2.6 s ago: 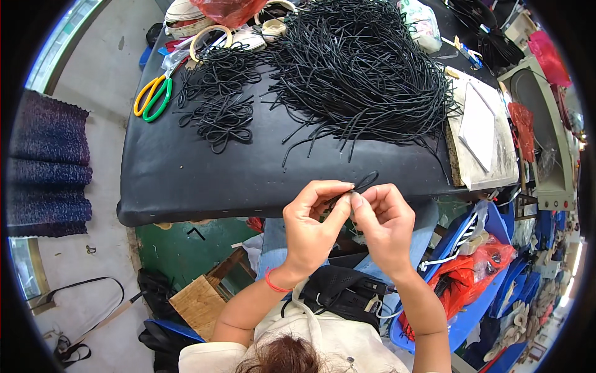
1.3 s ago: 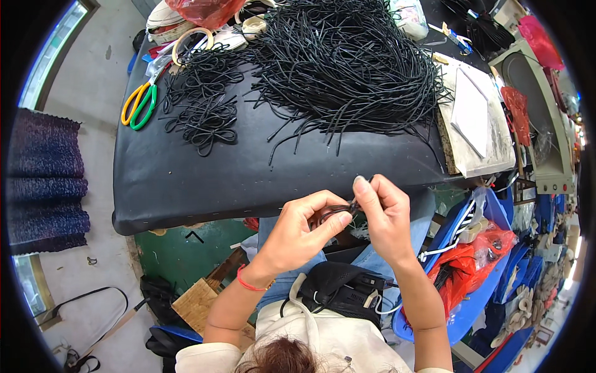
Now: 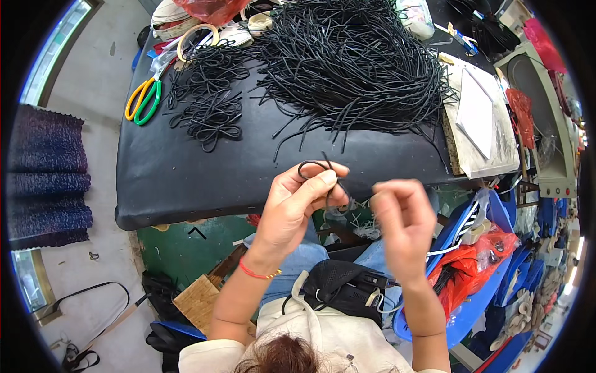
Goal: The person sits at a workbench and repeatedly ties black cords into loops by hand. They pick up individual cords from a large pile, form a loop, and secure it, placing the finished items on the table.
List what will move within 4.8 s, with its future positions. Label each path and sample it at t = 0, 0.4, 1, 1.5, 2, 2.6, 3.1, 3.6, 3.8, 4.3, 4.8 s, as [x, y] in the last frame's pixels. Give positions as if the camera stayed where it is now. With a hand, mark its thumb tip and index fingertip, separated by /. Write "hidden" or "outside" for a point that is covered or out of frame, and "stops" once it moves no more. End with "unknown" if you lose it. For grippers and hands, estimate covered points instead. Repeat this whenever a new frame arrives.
black cord: [331, 182] [355, 202] [340, 179] [356, 185] [227, 129] hidden hidden hidden hidden hidden hidden
black cord: hidden hidden hidden hidden hidden [343, 155] [310, 174] [335, 183] [325, 181] [344, 186] [349, 185]
left hand: [327, 173]/[342, 170] [351, 201]/[360, 204] [335, 181]/[343, 174] [347, 188]/[350, 185] [223, 128]/[206, 112] [312, 188]/[322, 181] [299, 167]/[310, 162] [329, 189]/[338, 186] [325, 190]/[328, 187] [336, 194]/[344, 178] [337, 195]/[338, 181]
right hand: [367, 197]/[371, 185] [366, 176]/[352, 188] [388, 171]/[366, 169] [368, 183]/[361, 184] [371, 122]/[363, 106] [371, 152]/[371, 142] [341, 188]/[339, 176] [348, 195]/[345, 181] [366, 198]/[360, 185] [360, 207]/[355, 193] [351, 203]/[355, 201]

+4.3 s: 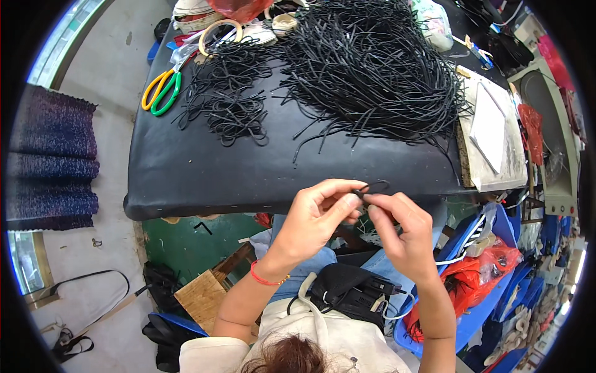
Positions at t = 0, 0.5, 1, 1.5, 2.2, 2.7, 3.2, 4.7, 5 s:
black cord: [363, 191] [368, 191] [353, 200] [373, 210] [374, 217] [377, 206] [374, 201] [374, 191] [382, 199]
left hand: [355, 198]/[363, 183] [356, 199]/[358, 185] [361, 208]/[350, 180] [368, 220]/[367, 206] [367, 229]/[369, 221] [372, 217]/[374, 211] [375, 205]/[369, 206] [368, 191]/[373, 190] [377, 204]/[377, 202]
right hand: [377, 212]/[373, 198] [369, 208]/[372, 207] [371, 192]/[374, 193] [383, 188]/[374, 190] [380, 196]/[373, 205] [388, 180]/[380, 195] [381, 192]/[386, 208] [405, 188]/[393, 180] [388, 206]/[384, 201]

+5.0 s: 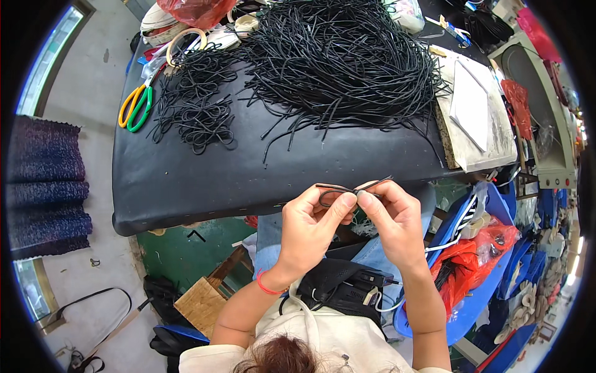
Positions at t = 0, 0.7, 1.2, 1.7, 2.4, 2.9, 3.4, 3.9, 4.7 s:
black cord: [354, 191] [357, 199] [357, 202] [347, 189] [210, 126] hidden hidden hidden hidden
black cord: hidden hidden hidden hidden [331, 127] [307, 145] [287, 147] [283, 169] [303, 172]
left hand: [349, 197]/[350, 194] [356, 207]/[359, 201] [349, 208]/[349, 204] [338, 195]/[340, 187] [197, 127]/[185, 120] [308, 174]/[314, 172] [262, 185]/[270, 181] [270, 167]/[280, 158] [296, 180]/[303, 181]
right hand: [361, 198]/[357, 193] [363, 189]/[363, 196] [365, 180]/[365, 199] [364, 169]/[355, 187] [346, 134]/[343, 125] [326, 171]/[320, 155] [328, 141]/[322, 125] [298, 181]/[294, 167] [336, 185]/[335, 172]

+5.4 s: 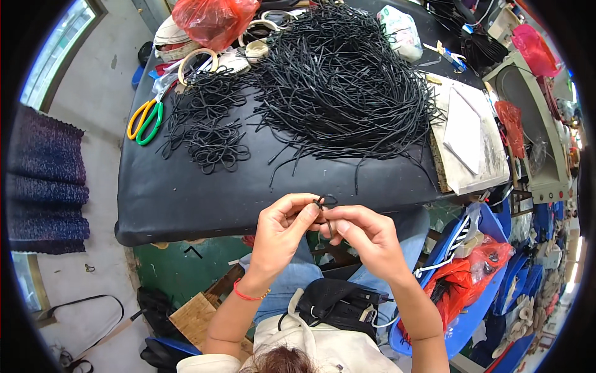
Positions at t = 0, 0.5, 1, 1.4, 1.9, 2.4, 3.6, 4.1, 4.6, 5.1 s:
black cord: [323, 205] [329, 205] [326, 215] [325, 213] [334, 226] [343, 223] [345, 213] [338, 213] [332, 202] [350, 229]
left hand: [314, 205]/[321, 198] [319, 212]/[323, 200] [323, 216]/[329, 202] [329, 222]/[323, 194] [340, 234]/[336, 212] [341, 233]/[342, 229] [338, 222]/[340, 218] [336, 217]/[339, 219] [326, 199]/[341, 196] [346, 228]/[354, 229]
right hand: [338, 226]/[326, 211] [331, 223]/[327, 215] [332, 223]/[334, 220] [336, 208]/[342, 207] [342, 207]/[338, 210] [343, 194]/[342, 197] [355, 210]/[350, 211] [349, 225]/[342, 218] [360, 224]/[349, 224] [361, 198]/[350, 216]

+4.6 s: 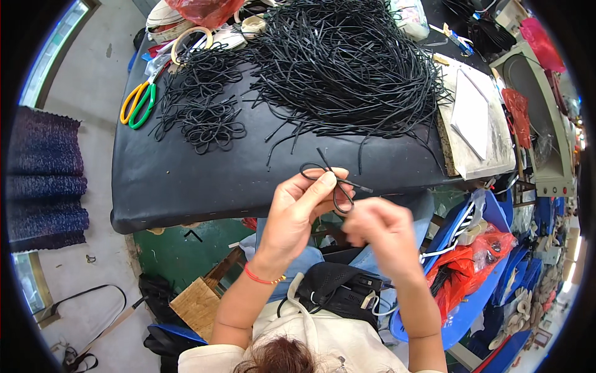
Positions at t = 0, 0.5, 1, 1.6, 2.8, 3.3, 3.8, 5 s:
black cord: [335, 182] [355, 211] [360, 207] [358, 191] [347, 191] [219, 133] hidden hidden
black cord: hidden hidden hidden hidden hidden [366, 140] [344, 175] [339, 165]
left hand: [329, 179]/[345, 176] [351, 210]/[359, 212] [355, 206]/[364, 200] [354, 194]/[355, 196] [344, 195]/[344, 196] [231, 137]/[219, 130] [318, 185]/[321, 174] [328, 174]/[337, 166]
right hand: [366, 206]/[354, 206] [367, 179]/[354, 197] [376, 170]/[356, 183] [365, 200]/[365, 195] [355, 199]/[350, 192] [367, 148]/[366, 134] [365, 171]/[369, 161] [345, 186]/[345, 173]

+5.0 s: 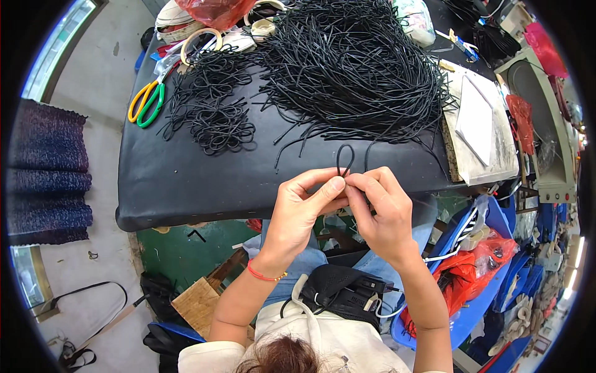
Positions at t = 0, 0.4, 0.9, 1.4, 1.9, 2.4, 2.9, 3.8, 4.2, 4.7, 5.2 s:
black cord: [345, 169] [348, 179] [359, 206] [361, 199] [350, 195] [352, 196] [360, 197] [360, 222] [368, 215] [370, 213] [357, 197]
left hand: [334, 177]/[343, 169] [337, 184]/[345, 179] [341, 212]/[344, 206] [345, 212]/[351, 204] [343, 203]/[350, 190] [343, 202]/[345, 190] [348, 214]/[339, 189] [361, 231]/[361, 227] [360, 231]/[365, 215] [366, 222]/[366, 215] [353, 204]/[356, 205]
right hand: [351, 190]/[351, 177] [361, 187]/[363, 177] [378, 187]/[377, 181] [382, 190]/[379, 182] [362, 221]/[354, 209] [352, 214]/[351, 210] [354, 202]/[356, 189] [367, 196]/[364, 209] [376, 183]/[378, 199] [374, 188]/[371, 207] [367, 205]/[362, 199]

